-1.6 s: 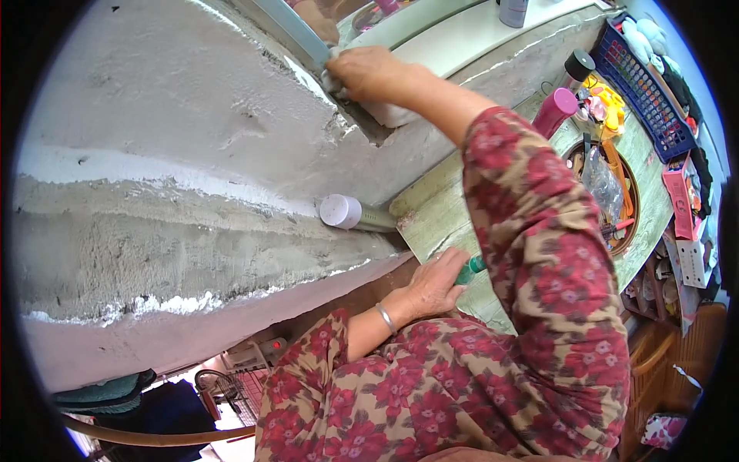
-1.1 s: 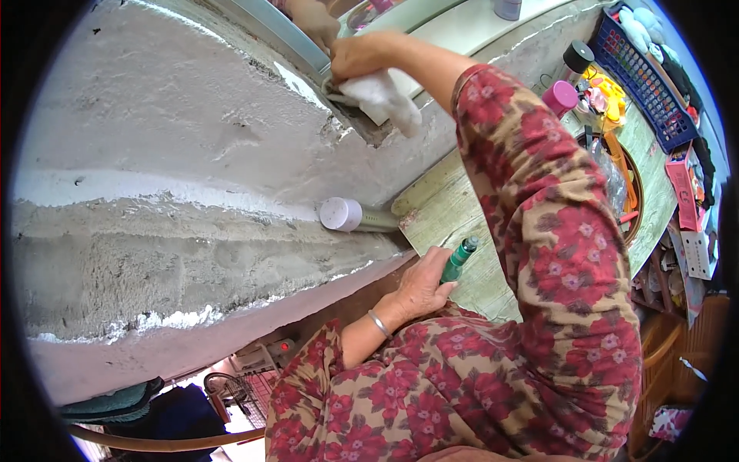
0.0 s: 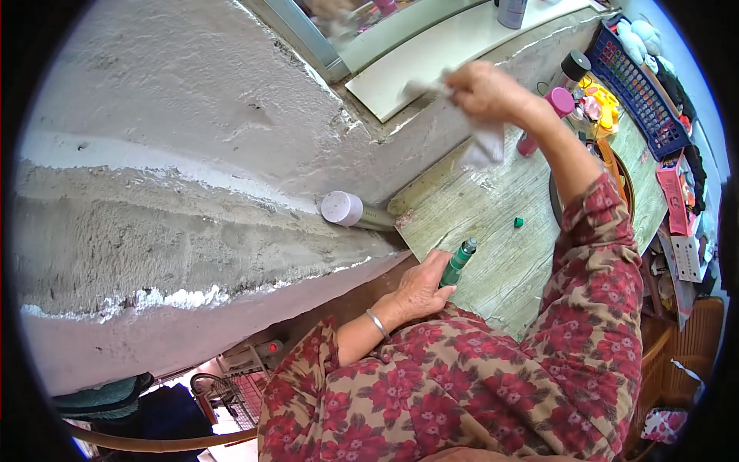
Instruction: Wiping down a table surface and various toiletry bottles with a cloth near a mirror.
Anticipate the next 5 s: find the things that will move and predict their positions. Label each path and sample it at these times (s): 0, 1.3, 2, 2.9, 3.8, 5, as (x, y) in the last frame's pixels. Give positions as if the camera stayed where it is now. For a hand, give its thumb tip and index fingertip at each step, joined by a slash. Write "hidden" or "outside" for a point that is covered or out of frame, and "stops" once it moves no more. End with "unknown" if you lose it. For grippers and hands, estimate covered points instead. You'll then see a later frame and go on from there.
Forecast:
white cloth: (477, 133) (467, 198) (456, 203) (461, 172) hidden (446, 204)
green glass bottle: (456, 264) (468, 271) (468, 274) (457, 267) (456, 138) (451, 213)
left hand: (453, 286)/(453, 257) (461, 293)/(465, 262) (461, 298)/(463, 271) (456, 290)/(456, 263) (484, 162)/(466, 127) (458, 231)/(454, 207)
right hand: (458, 95)/(457, 94) (446, 176)/(437, 173) (446, 189)/(426, 184) (431, 149)/(425, 151) (446, 196)/(445, 182) (518, 225)/(518, 215)

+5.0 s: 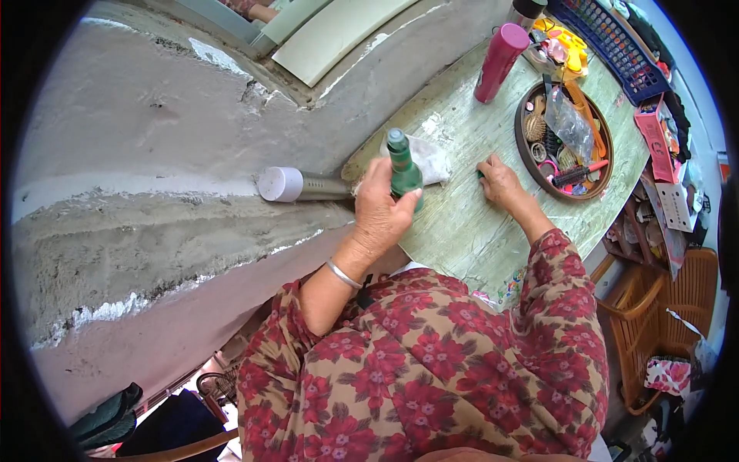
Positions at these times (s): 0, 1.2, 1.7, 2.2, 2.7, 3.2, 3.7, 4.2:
green glass bottle: (403, 171) (431, 193) (426, 198) (418, 207) (413, 206) (418, 204) (411, 212) (403, 213)
small green cap: (479, 174) (444, 162) (433, 174) (423, 183) (417, 180) (423, 179) (412, 187) (401, 189)
silver spray can with black cap: (523, 14) (523, 14) (523, 14) (523, 14) (525, 9) outside outside (203, 3)
left hand: (414, 189)/(404, 164) (431, 212)/(433, 179) (430, 217)/(429, 187) (422, 226)/(420, 193) (418, 225)/(415, 193) (424, 223)/(420, 197) (419, 232)/(412, 207) (412, 232)/(405, 207)
right hand: (486, 175)/(484, 165) (447, 174)/(461, 144) (489, 98)/(499, 98) (518, 80)/(527, 60) (512, 26)/(521, 24) outside outside (232, 18)/outside

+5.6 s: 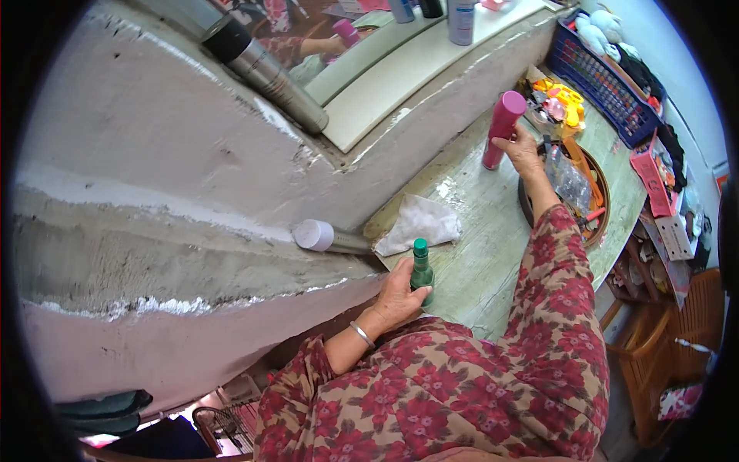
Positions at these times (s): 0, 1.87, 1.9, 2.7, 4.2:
white cloth: (419, 223) (419, 223) (419, 223) (427, 206) (145, 28)
green glass bottle: (421, 270) (411, 263) (416, 263) (403, 214) (403, 187)
small green cap: (420, 246) (409, 236) (414, 236) (366, 196) (399, 174)
pink spray can: (502, 129) (294, 95) (303, 95) (292, 115) (292, 115)
left hand: (428, 286)/(422, 265) (426, 280)/(420, 259) (426, 278)/(419, 257) (411, 226)/(390, 199) (416, 196)/(399, 177)
right hand: (495, 138)/(500, 123) (277, 50)/(263, 15) (278, 47)/(265, 11) (438, 224)/(430, 214) (203, 17)/(210, 5)

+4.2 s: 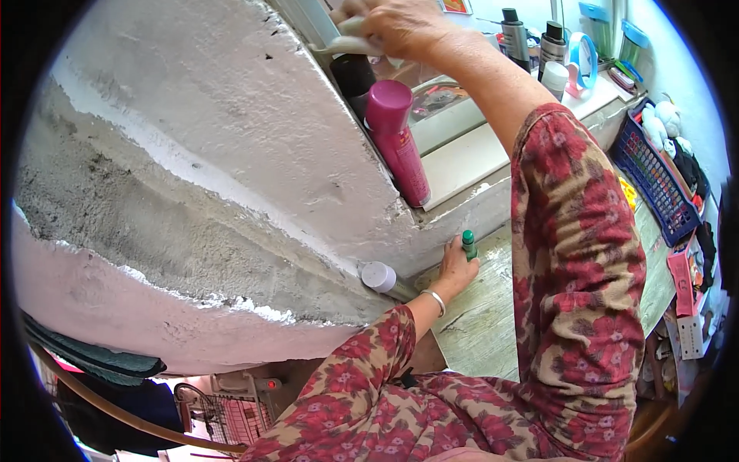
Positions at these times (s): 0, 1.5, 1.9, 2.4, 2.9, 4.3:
white cloth: (350, 38) (427, 272) (438, 280) (430, 274) (448, 296) (432, 314)
olive spray can with white cap: (390, 284) (391, 280) (409, 274) (419, 284) (429, 289) (417, 273)
left hand: (474, 259)/(463, 238) (424, 292)/(400, 279) (431, 286)/(396, 270) (441, 282)/(413, 260) (448, 288)/(433, 269) (436, 279)/(403, 248)
right hand: (352, 39)/(357, 29) (448, 264)/(435, 251) (449, 271)/(426, 253) (449, 281)/(434, 261) (443, 268)/(449, 260) (435, 336)/(431, 329)

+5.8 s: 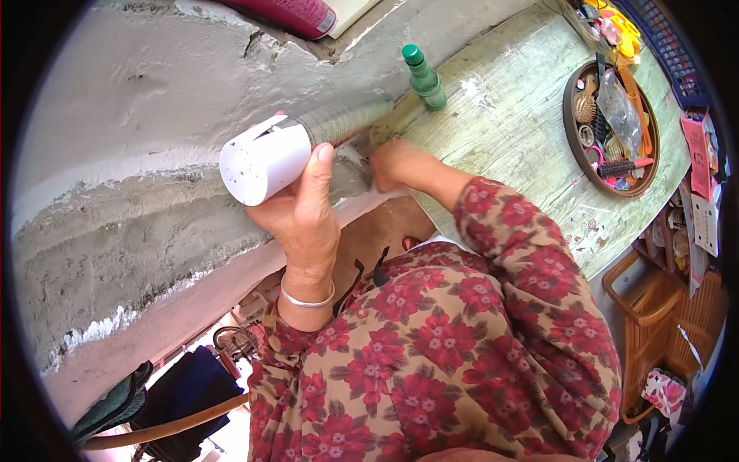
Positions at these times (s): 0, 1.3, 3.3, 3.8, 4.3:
white cloth: (372, 176) hidden (371, 144) (395, 144) (411, 196)
olive spray can with white cap: (306, 139) (385, 278) (368, 290) (384, 284) (383, 283)
left hand: (324, 144)/(274, 120) (394, 303)/(383, 263) (369, 315)/(366, 280) (382, 309)/(385, 272) (381, 303)/(385, 270)

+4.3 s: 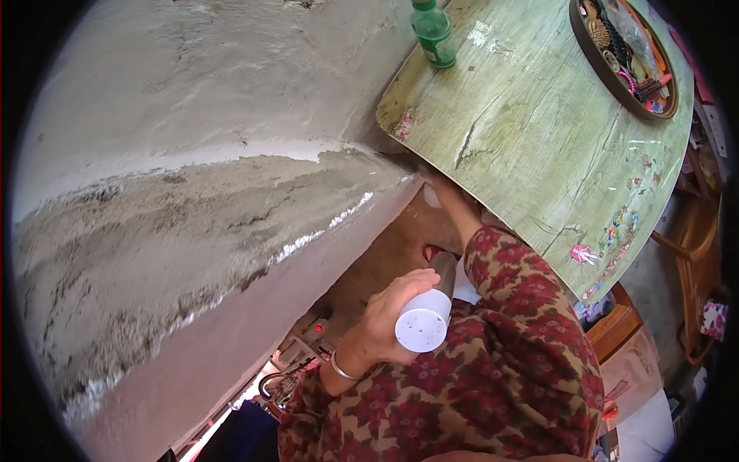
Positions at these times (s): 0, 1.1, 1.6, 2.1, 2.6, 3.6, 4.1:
white cloth: (427, 191) (415, 208) (439, 248) (448, 241) (453, 238) (468, 249) (440, 277)
olive spray can with white cap: (433, 298) (419, 323) (374, 103) (315, 95) (306, 118) stops
left hand: (437, 324)/(432, 281) (431, 344)/(406, 302) (422, 114)/(343, 75) (328, 73)/(281, 79) (310, 90)/(269, 100) (439, 215)/(420, 190) (423, 268)/(424, 262)
right hand: (429, 165)/(430, 158) (436, 218)/(437, 212) (458, 250)/(448, 242) (463, 239)/(455, 234) (461, 231)/(450, 218) (461, 237)/(448, 223) (449, 280)/(438, 261)

